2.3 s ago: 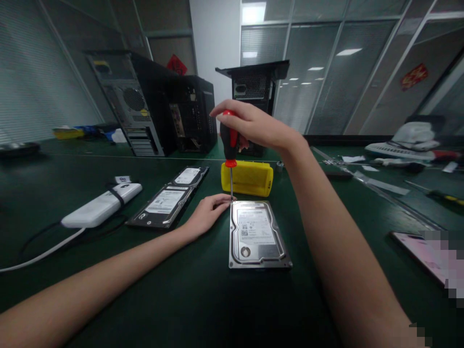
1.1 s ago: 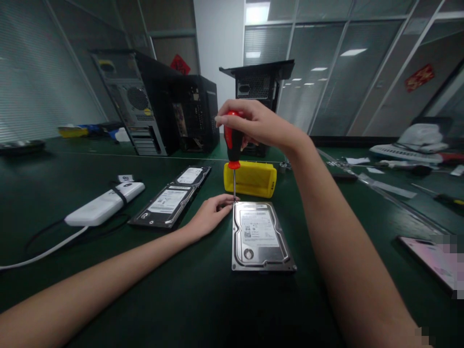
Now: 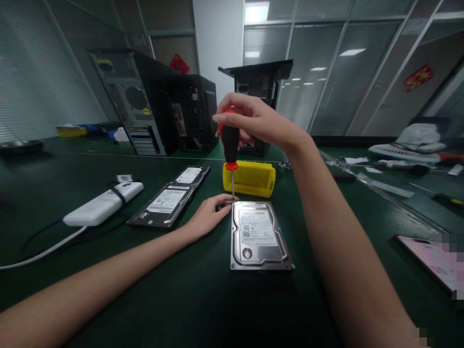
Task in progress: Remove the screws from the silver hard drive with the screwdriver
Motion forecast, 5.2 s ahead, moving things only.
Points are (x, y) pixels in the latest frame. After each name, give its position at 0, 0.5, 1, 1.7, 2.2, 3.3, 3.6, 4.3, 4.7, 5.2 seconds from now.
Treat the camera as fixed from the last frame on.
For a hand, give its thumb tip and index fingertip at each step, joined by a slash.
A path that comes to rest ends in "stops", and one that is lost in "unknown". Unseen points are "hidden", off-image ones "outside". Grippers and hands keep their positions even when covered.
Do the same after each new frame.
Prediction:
left hand: (233, 206)/(239, 201) (233, 206)/(239, 200) (234, 206)/(239, 200) (234, 207)/(239, 201) (233, 207)/(239, 200) (233, 207)/(239, 200) (233, 207)/(239, 200) (233, 207)/(239, 200) (233, 207)/(239, 200) (228, 195)/(237, 188)
right hand: (214, 120)/(219, 121) (215, 123)/(225, 124) (213, 120)/(219, 127) (217, 120)/(212, 123) (215, 123)/(222, 129) (211, 123)/(223, 127) (218, 100)/(231, 129) (217, 105)/(226, 128) (213, 111)/(221, 131) (209, 117)/(213, 128)

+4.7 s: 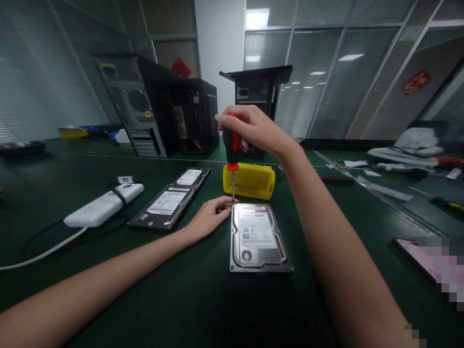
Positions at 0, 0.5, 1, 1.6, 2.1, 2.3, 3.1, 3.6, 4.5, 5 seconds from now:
left hand: (233, 209)/(239, 202) (228, 197)/(237, 190) (232, 194)/(237, 190) (234, 192)/(235, 189) (234, 194)/(234, 187) (233, 193)/(232, 187) (238, 195)/(236, 189) (238, 195)/(233, 189) (233, 191)/(231, 188) (231, 193)/(229, 190)

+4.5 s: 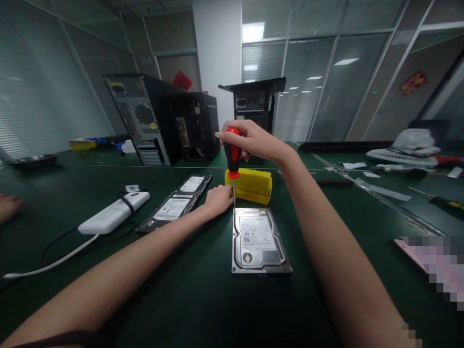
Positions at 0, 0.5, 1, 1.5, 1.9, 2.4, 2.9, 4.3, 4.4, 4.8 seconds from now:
red and black screwdriver: (233, 160) (233, 161) (233, 161) (233, 161) (240, 159) (283, 127) (278, 136) (274, 156) stops
left hand: (234, 197)/(233, 193) (232, 198)/(230, 196) (228, 199)/(228, 197) (230, 197)/(227, 197) (229, 199)/(226, 201) (255, 202)/(256, 203) (268, 206)/(268, 207) (268, 207)/(267, 211) stops
right hand: (215, 136)/(223, 146) (215, 136)/(222, 146) (215, 137)/(222, 147) (216, 139)/(224, 145) (233, 152)/(230, 140) (275, 103)/(280, 96) (267, 122)/(272, 109) (263, 149)/(268, 141) stops

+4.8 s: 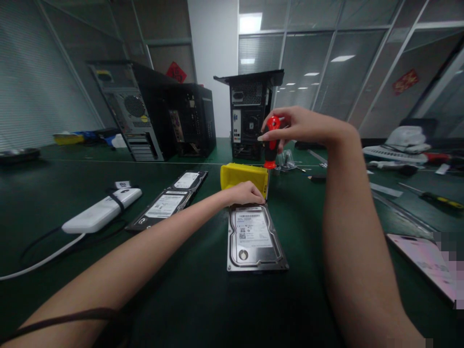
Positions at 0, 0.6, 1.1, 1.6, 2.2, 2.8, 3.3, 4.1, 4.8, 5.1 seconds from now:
left hand: (264, 203)/(262, 209) (270, 228)/(274, 232) (246, 230)/(252, 233) (246, 230)/(252, 234) (260, 198)/(263, 190) (269, 204)/(268, 200) (268, 204)/(268, 202) (256, 194)/(257, 191) (204, 272)/(200, 259) (199, 268)/(196, 268)
right hand: (259, 144)/(264, 135) (260, 143)/(265, 135) (257, 145)/(263, 136) (252, 134)/(262, 136) (259, 141)/(263, 135) (254, 142)/(257, 136) (254, 144)/(257, 137) (259, 139)/(259, 135) (251, 130)/(262, 138) (257, 121)/(260, 138)

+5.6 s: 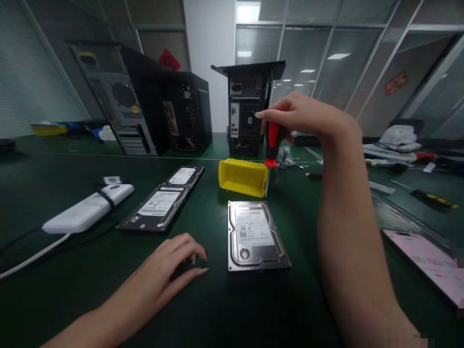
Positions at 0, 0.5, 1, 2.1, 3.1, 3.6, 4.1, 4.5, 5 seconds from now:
left hand: (201, 267)/(204, 262) (201, 269)/(210, 264) (203, 266)/(206, 273) (181, 308)/(195, 282) (211, 269)/(207, 273) (221, 265)/(233, 270) (224, 263)/(239, 263) (223, 263)/(233, 255) (219, 258)/(228, 253)
right hand: (255, 118)/(268, 136) (262, 114)/(275, 132) (260, 118)/(264, 132) (259, 116)/(265, 133) (267, 119)/(259, 128) (255, 120)/(262, 130) (254, 121)/(262, 131) (253, 123)/(261, 131) (259, 124)/(260, 131)

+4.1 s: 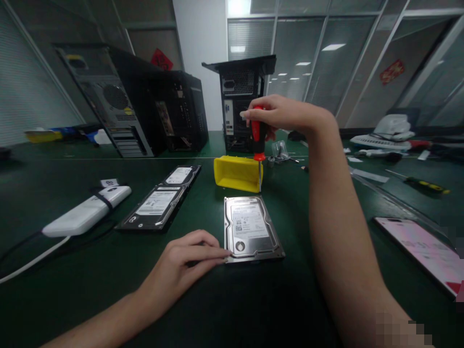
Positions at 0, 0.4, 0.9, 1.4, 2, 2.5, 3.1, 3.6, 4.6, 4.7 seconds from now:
left hand: (218, 255)/(233, 255) (218, 256)/(228, 248) (214, 251)/(223, 246) (213, 251)/(223, 244) (211, 249)/(222, 240) (211, 249)/(222, 240) (211, 249)/(223, 240) (213, 249)/(221, 239) stops
right hand: (243, 117)/(252, 126) (242, 118)/(251, 126) (247, 119)/(250, 126) (245, 123)/(258, 129) (253, 111)/(253, 124) (260, 107)/(254, 124) (253, 114)/(255, 128) (253, 114)/(257, 127) (251, 112)/(252, 128) (249, 113)/(252, 129)

